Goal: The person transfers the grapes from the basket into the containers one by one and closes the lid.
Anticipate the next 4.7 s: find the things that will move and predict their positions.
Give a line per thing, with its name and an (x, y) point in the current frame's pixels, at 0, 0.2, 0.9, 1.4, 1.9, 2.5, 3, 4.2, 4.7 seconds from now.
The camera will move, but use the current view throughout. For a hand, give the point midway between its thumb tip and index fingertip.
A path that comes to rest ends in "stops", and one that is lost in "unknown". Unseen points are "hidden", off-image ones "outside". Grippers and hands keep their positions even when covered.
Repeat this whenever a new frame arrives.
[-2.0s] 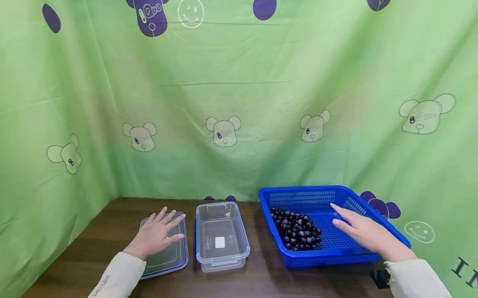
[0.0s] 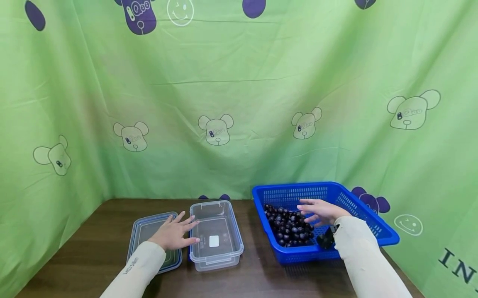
bunch of dark purple grapes: (300, 228) (300, 228) (300, 228) (300, 228) (300, 228) (298, 227) (299, 227) (295, 224) (299, 211)
right hand: (312, 205) (315, 206) (316, 210) (310, 217) (309, 221) (306, 223) (304, 224) (307, 215) (310, 200)

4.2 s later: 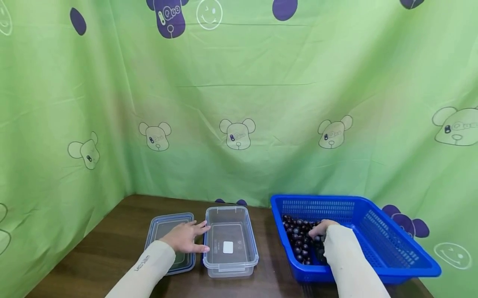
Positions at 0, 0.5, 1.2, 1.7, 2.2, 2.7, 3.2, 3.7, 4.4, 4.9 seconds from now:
bunch of dark purple grapes: (316, 239) (320, 225) (321, 213) (306, 213) (288, 210) (274, 208) (258, 207) (247, 213) (241, 230) (235, 235)
right hand: (329, 230) (334, 214) (330, 209) (317, 208) (299, 203) (286, 202) (272, 198) (262, 202) (255, 220) (248, 227)

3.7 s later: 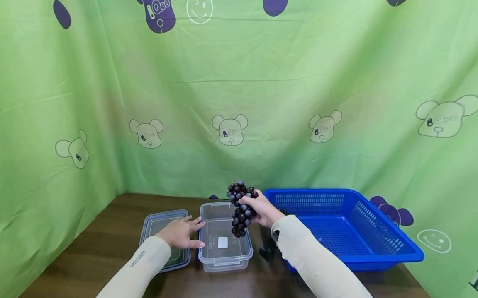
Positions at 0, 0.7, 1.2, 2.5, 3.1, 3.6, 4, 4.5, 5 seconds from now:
bunch of dark purple grapes: (241, 208) (236, 225) (230, 229) (226, 232) stops
right hand: (255, 196) (249, 215) (243, 222) (235, 224) unknown

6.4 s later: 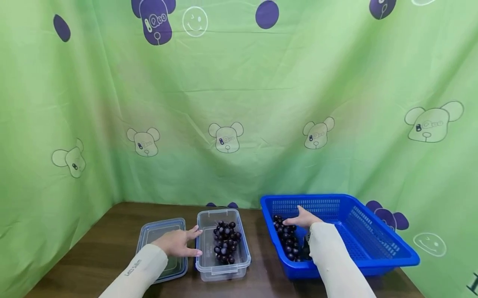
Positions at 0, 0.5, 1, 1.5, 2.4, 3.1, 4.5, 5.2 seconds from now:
bunch of dark purple grapes: (288, 237) (288, 237) (286, 235) (284, 234) (288, 235) (288, 223) (275, 209) (251, 212)
right hand: (305, 215) (297, 222) unknown

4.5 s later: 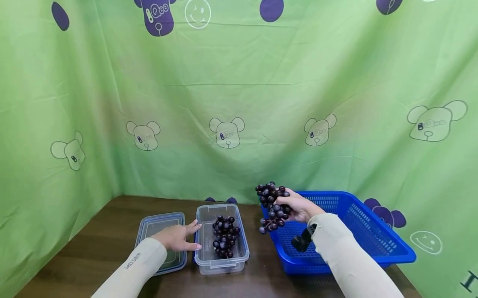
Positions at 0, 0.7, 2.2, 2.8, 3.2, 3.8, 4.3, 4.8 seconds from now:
bunch of dark purple grapes: (274, 206) (251, 209) (222, 214) (221, 221) (220, 227) (215, 232) stops
right hand: (287, 198) (265, 200) (237, 207) (236, 212) (234, 219) (228, 225) (227, 224) (225, 223)

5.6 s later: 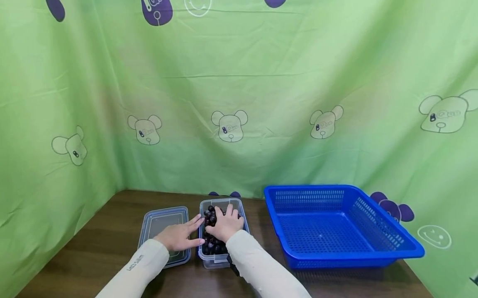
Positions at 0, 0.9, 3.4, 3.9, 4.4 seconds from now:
clear blue-rimmed container lid: (164, 237) (164, 237) hidden (158, 234) (160, 220)

